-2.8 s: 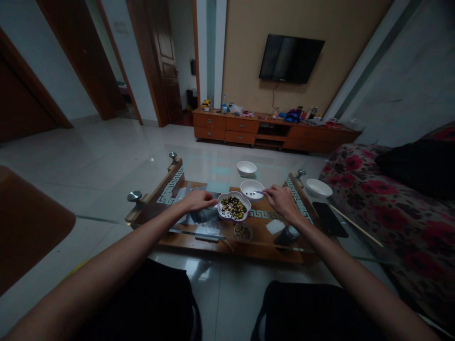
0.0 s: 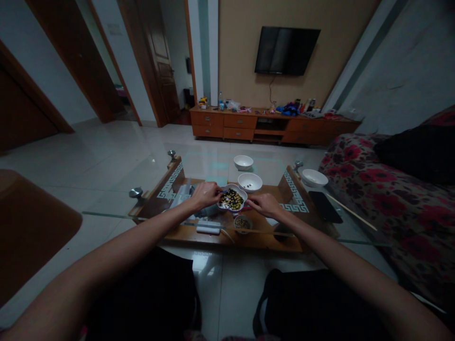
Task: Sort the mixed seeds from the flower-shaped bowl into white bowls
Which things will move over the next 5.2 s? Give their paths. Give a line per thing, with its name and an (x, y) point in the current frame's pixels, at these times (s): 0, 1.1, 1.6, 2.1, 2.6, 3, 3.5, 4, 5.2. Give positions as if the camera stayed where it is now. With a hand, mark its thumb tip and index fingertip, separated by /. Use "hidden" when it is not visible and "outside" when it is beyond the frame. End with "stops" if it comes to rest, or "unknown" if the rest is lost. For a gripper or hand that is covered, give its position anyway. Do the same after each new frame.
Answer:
purple tweezers: (221, 194) (224, 194) (224, 193) (222, 194) (222, 194) (222, 194) (222, 195) (235, 183) hidden
left hand: (221, 194)/(223, 194) (224, 193)/(224, 194) (223, 193)/(223, 194) (221, 191)/(221, 191) (220, 193)/(221, 192) (220, 193)/(221, 193) (220, 194)/(220, 195) (233, 184)/(233, 183) (216, 183)/(215, 172)
right hand: (246, 202)/(247, 205) (244, 203)/(244, 203) (245, 203)/(245, 204) (244, 203)/(246, 204) (245, 203)/(246, 203) (245, 203)/(246, 203) (245, 203)/(246, 204) (245, 203)/(245, 203) (243, 198)/(241, 183)

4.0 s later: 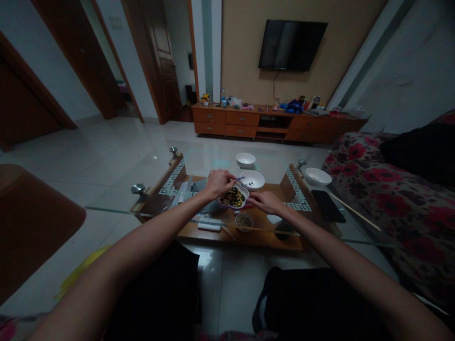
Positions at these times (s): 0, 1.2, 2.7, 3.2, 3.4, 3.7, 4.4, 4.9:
purple tweezers: (237, 180) hidden (201, 181) stops
left hand: (234, 181)/(235, 180) (218, 180)/(217, 169) (245, 321)/(230, 273) (232, 297)/(243, 265) (235, 296)/(250, 271) (226, 291)/(250, 276) (203, 176)/(205, 170) (203, 184)/(200, 183)
right hand: (246, 200)/(247, 201) (245, 195)/(243, 180) unknown

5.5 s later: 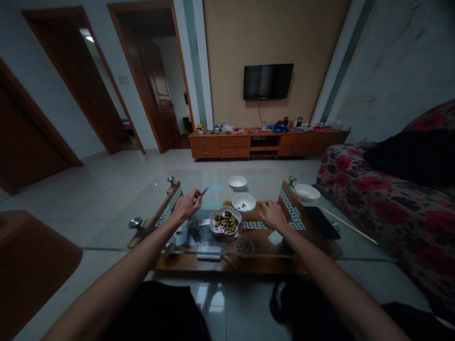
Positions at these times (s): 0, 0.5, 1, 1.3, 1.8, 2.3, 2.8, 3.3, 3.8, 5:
purple tweezers: (203, 193) (211, 208) (218, 214) (217, 214) (217, 214) (216, 215) (219, 206) (230, 205) (220, 214) (221, 217)
left hand: (200, 198)/(200, 197) (208, 210)/(211, 209) (218, 213)/(217, 215) (217, 214)/(216, 216) (216, 214)/(215, 217) (215, 214)/(213, 218) (220, 205)/(220, 207) (228, 205)/(228, 206) (219, 213)/(219, 213) (219, 217)/(220, 218)

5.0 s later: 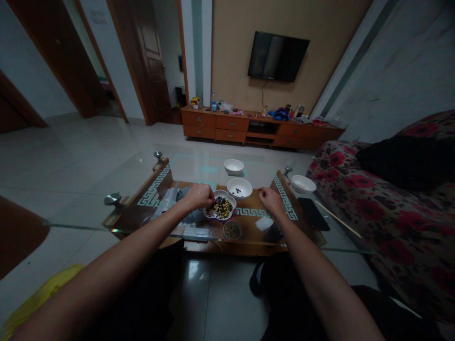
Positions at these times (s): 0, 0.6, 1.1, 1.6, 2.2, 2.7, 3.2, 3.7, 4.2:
purple tweezers: (213, 201) (212, 189) (222, 192) (211, 199) (210, 200) (213, 200) (223, 189) (223, 193) (216, 187)
left hand: (211, 200)/(211, 201) (214, 189)/(214, 190) (220, 194)/(221, 193) (209, 198)/(210, 200) (208, 200)/(209, 200) (212, 201)/(211, 204) (221, 191)/(222, 192) (219, 195)/(220, 194) (212, 190)/(213, 190)

